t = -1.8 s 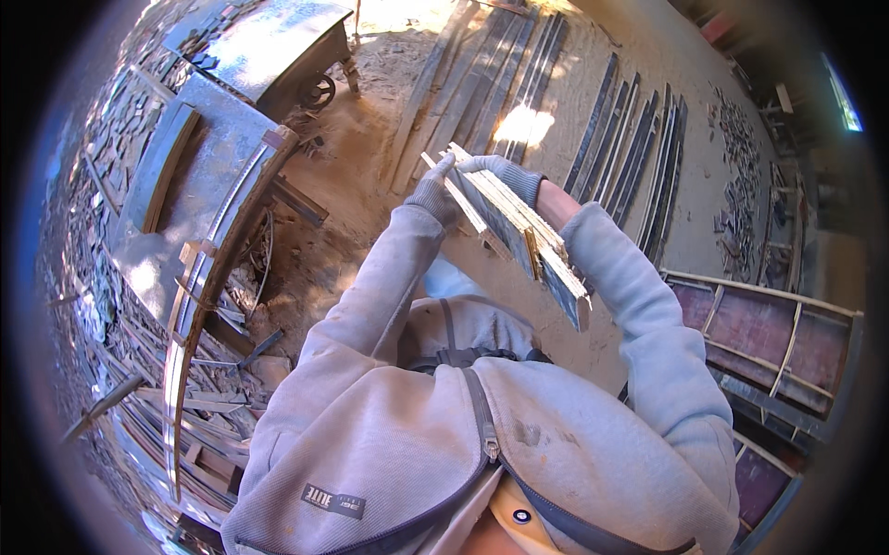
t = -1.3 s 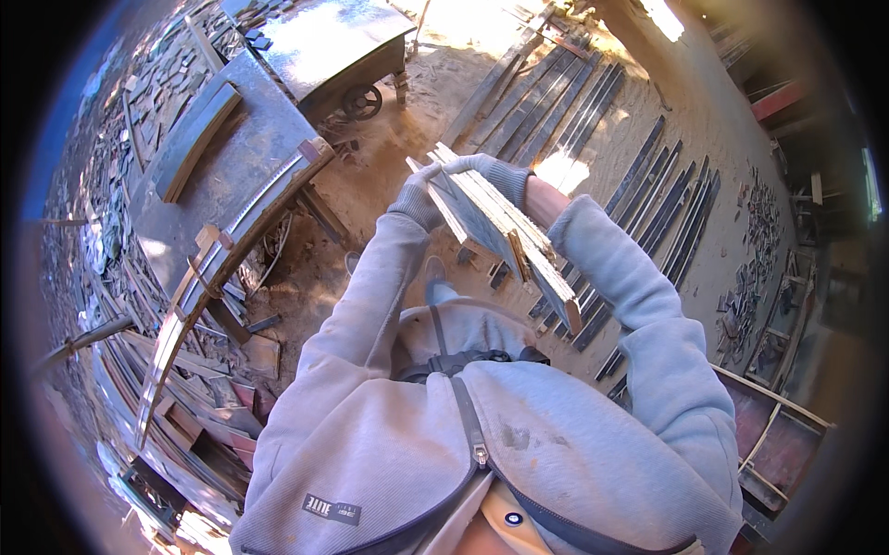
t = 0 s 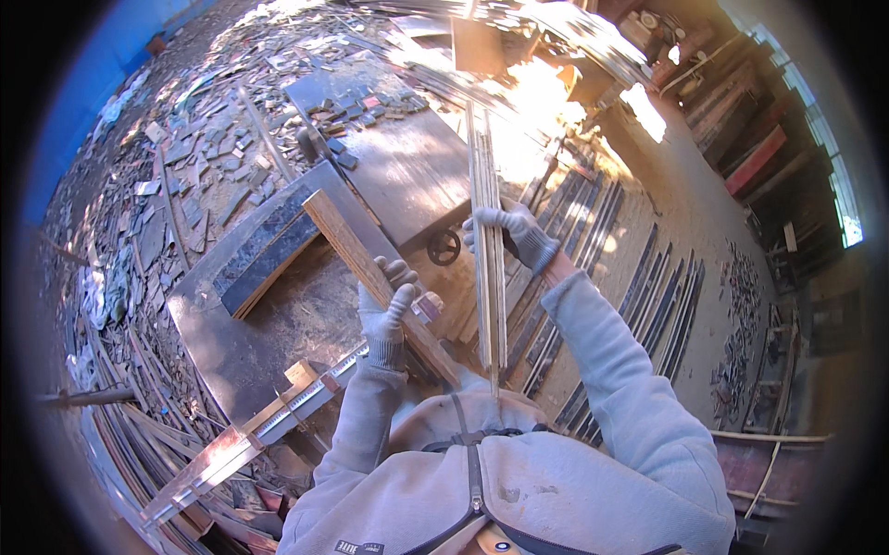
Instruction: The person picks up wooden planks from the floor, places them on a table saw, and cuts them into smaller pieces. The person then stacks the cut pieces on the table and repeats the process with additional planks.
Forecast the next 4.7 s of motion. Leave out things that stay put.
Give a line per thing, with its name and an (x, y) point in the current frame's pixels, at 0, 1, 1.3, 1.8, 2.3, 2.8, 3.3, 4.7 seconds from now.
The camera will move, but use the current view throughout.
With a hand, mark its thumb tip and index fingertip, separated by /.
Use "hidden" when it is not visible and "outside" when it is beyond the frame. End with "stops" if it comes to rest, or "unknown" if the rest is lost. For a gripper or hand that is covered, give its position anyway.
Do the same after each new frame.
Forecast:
long dark plywood plank: (382, 289) (355, 269) (329, 337) (355, 356) (410, 287) (383, 315) (382, 323) (376, 326)
pale mottled plywood plank: (485, 243) (382, 241) (331, 254) (357, 291) (357, 291) (357, 291) (357, 291) (346, 309)
dark patterned plywood plank: (496, 250) (412, 237) (333, 267) (330, 286) (330, 286) (330, 286) (330, 286) (320, 304)
left hand: (410, 286)/(383, 257) (423, 273)/(367, 254) (324, 317)/(310, 319) (326, 351)/(327, 341) (399, 317)/(379, 306) (369, 329)/(359, 314) (365, 341)/(351, 325) (363, 337)/(350, 324)
right hand: (476, 215)/(474, 207) (434, 289)/(407, 236) (369, 274)/(353, 237) (381, 380)/(343, 329) (446, 264)/(424, 256) (430, 292)/(388, 283) (442, 278)/(449, 261) (365, 295)/(352, 282)

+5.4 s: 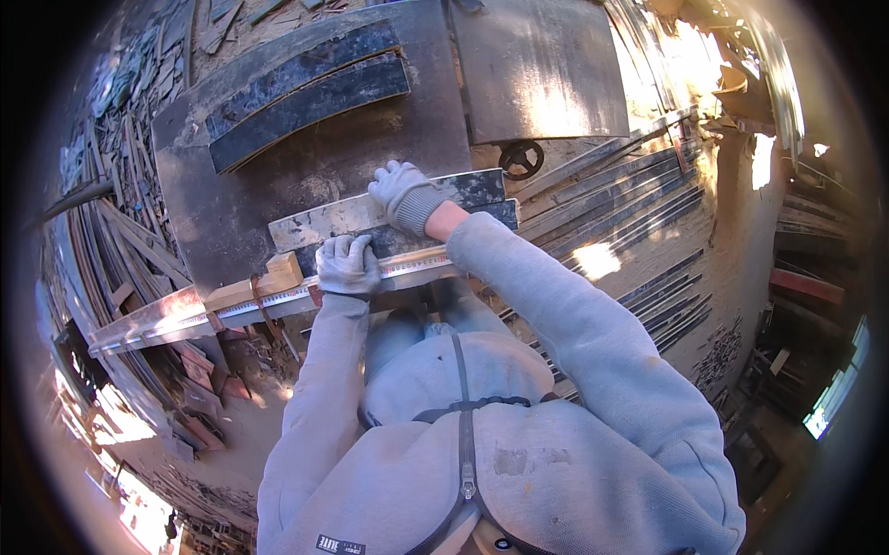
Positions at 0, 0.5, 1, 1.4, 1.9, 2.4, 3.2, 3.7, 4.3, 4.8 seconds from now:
long dark plywood plank: (406, 240) (412, 236) (408, 238) (408, 235) (407, 233) (407, 232) (410, 242) (386, 267) (413, 311) (381, 369)
pale mottled plywood plank: (386, 208) (390, 205) (386, 207) (390, 206) (388, 191) (387, 194) (375, 192) (363, 213) (431, 256) (503, 302)
sliding saw table with fence: (322, 160) (322, 160) (322, 160) (322, 160) (308, 159) (325, 150) (321, 152) (307, 193) (312, 244) (346, 302)
left hand: (368, 250)/(368, 237) (406, 268)/(379, 227) (407, 260)/(384, 228) (399, 255)/(379, 224) (403, 244)/(382, 216) (391, 240)/(378, 219) (389, 241)/(377, 221) (409, 256)/(394, 240) (417, 294)/(402, 276) (482, 344)/(468, 308)
right hand: (389, 203)/(382, 194) (507, 204)/(515, 191) (509, 209)/(508, 204) (503, 212)/(512, 200) (404, 193)/(395, 176) (385, 187)/(383, 175) (381, 188)/(379, 172) (402, 217)/(398, 191) (480, 234)/(475, 194) (449, 317)/(446, 280)

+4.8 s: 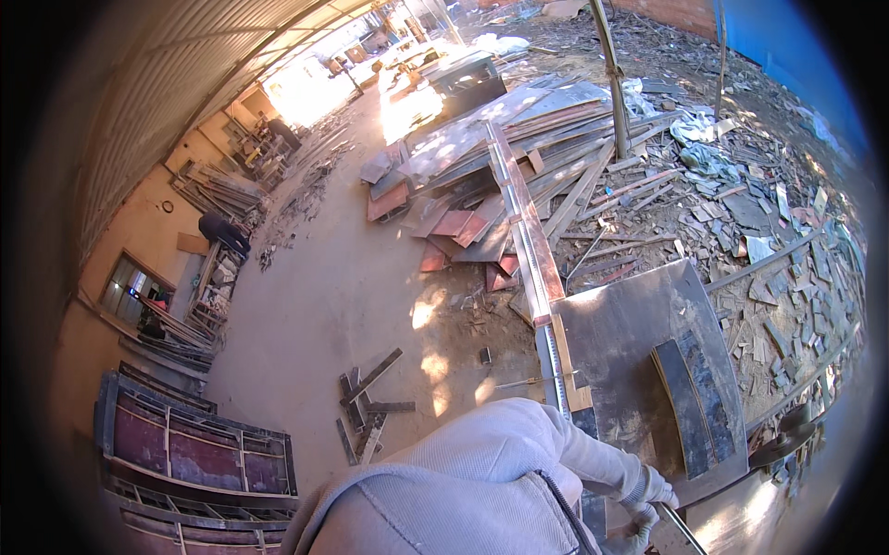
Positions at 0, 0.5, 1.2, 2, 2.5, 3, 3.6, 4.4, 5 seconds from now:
long dark plywood plank: (590, 437) (590, 437) (574, 412) (579, 420) (572, 418) (571, 418) (579, 415) (478, 496) (443, 484)
pale mottled plywood plank: (676, 523) (606, 502) (576, 489) (586, 498) (592, 496) (594, 492) (605, 491) (486, 505) (450, 483)
dark patterned plywood plank: hidden (610, 500) (590, 485) (600, 496) hidden hidden hidden hidden hidden
sliding saw table with fence: (646, 395) (646, 395) (646, 395) (646, 395) (648, 414) (649, 414) (658, 408) (558, 435) (479, 439)
left hand: (650, 517)/(672, 500) (600, 490)/(613, 493) (573, 463)/(588, 455) (582, 480)/(600, 470) (590, 481)/(600, 469) (590, 480)/(596, 466) (599, 476)/(606, 461) (482, 501)/(489, 490) (437, 482)/(463, 483)
right hand: (665, 489)/(682, 482) outside (585, 545)/outside (589, 535)/(613, 550) (568, 498)/(587, 495) (572, 498)/(589, 495) (581, 493)/(592, 493) (487, 547)/(494, 554) (454, 530)/(467, 535)

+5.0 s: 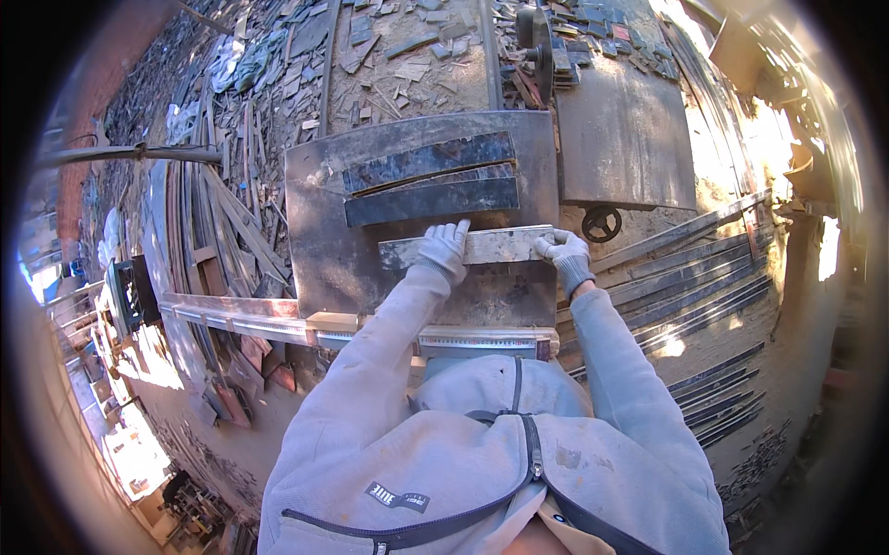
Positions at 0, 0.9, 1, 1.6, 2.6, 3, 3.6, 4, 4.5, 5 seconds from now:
long dark plywood plank: (468, 254) (424, 231) (424, 231) hidden hidden hidden hidden hidden hidden hidden
pale mottled plywood plank: (468, 247) (426, 226) (445, 218) stops
sliding saw table with fence: (424, 233) (424, 233) (424, 233) (424, 233) (424, 233) (424, 233) (424, 233) (424, 233) (433, 210) (438, 216)
short dark plywood piece: (389, 205) (389, 205) (389, 205) (491, 303) (535, 271) (537, 300) (519, 302) (514, 302) (529, 306) (528, 317)
short dark plywood piece: (476, 194) (461, 182) (458, 180) (551, 307) (581, 278) (603, 288) (559, 301) (536, 300) (533, 290) (536, 288)
left hand: (465, 261)/(465, 220) (449, 233)/(439, 236) (447, 235)/(426, 231) (467, 313)/(465, 292) (522, 306)/(507, 254) (512, 309)/(501, 278) (518, 347)/(502, 287) (521, 346)/(513, 281) (514, 334)/(517, 279) (513, 338)/(516, 283)
right hand: (534, 239)/(544, 231) (496, 203)/(498, 173) (491, 196)/(488, 167) (548, 327)/(551, 289) (600, 280)/(604, 268) (623, 286)/(633, 277) (593, 298)/(594, 293) (562, 297)/(568, 298) (522, 333)/(516, 359) (520, 325)/(506, 339)

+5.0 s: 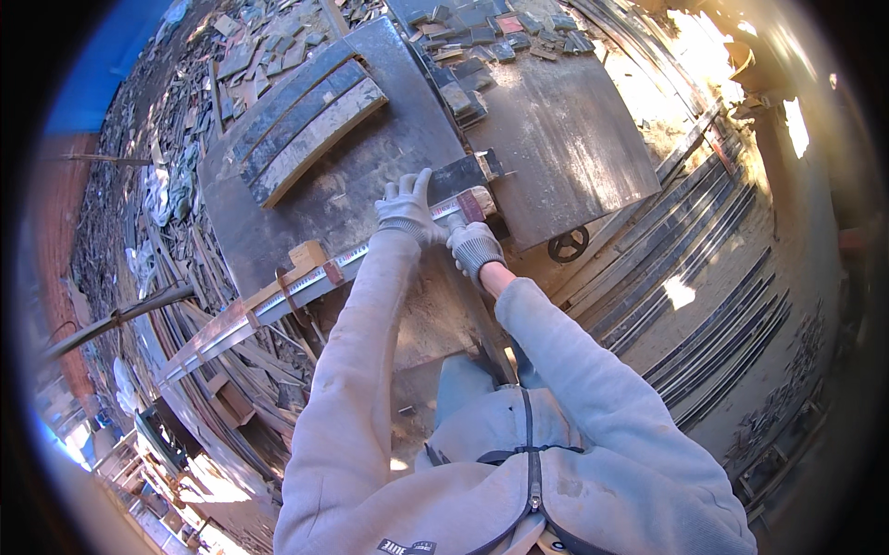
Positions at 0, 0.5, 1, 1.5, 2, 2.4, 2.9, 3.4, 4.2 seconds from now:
sliding saw table with fence: (338, 169) (333, 167) (323, 161) (309, 140) (326, 190) (329, 188) (329, 188) hidden hidden
short dark plywood piece: (444, 185) (434, 179) (436, 186) (467, 66) (401, 10) (427, 5) hidden hidden hidden
short dark plywood piece: (457, 175) (444, 175) (444, 175) (464, 56) (397, 5) outside hidden hidden hidden
left hand: (454, 232)/(424, 171) (447, 227)/(417, 168) (425, 192)/(414, 176) (430, 127)/(402, 94) (438, 186)/(423, 163) (437, 183)/(419, 157) (443, 171)/(424, 153) (557, 282)/(556, 270) (531, 381)/(529, 375)
right hand: (453, 213)/(453, 246) (441, 211)/(451, 225) (447, 211)/(449, 248) (495, 60)/(491, 54) (413, 5)/outside outside/(430, 19) (628, 334)/(617, 336) (708, 470)/(705, 463) (437, 498)/(428, 495)

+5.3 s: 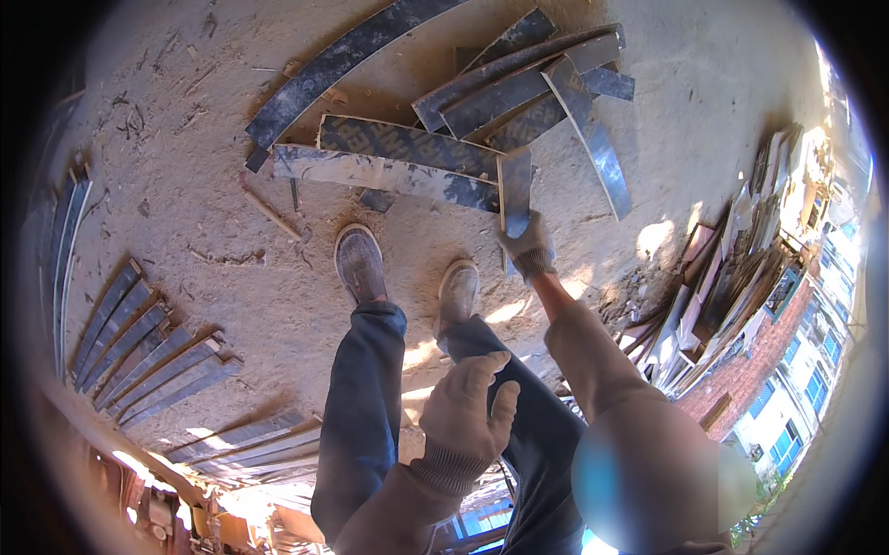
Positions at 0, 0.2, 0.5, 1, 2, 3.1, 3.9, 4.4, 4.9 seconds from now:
grey plywood plank: (515, 201) (523, 222) (477, 195) (445, 161) (475, 183) (344, 335) (353, 333) (322, 324) (190, 351)
pale plank with dark end: (386, 175) (386, 175) (386, 175) (386, 175) (386, 175) (478, 257) (426, 177) (414, 254) (414, 254)
black plank with printed lettering: (414, 146) (414, 146) (414, 146) (414, 146) (414, 146) (414, 146) (414, 146) (363, 229) (236, 294)
left hand: (512, 385)/(505, 358) (522, 379)/(511, 350) (530, 376)/(517, 346) (520, 366)/(503, 336) (475, 355)/(415, 319) (409, 328)/(348, 286) (421, 341)/(374, 310) (436, 338)/(388, 315) (387, 334)/(344, 320)
right hand: (496, 227)/(530, 211) (508, 252)/(535, 220) (506, 223)/(521, 183) (477, 203)/(499, 175) (437, 219)/(465, 199) (525, 337)/(547, 298) (500, 202)/(540, 175) (435, 249)/(435, 222) (400, 51)/(360, 26)

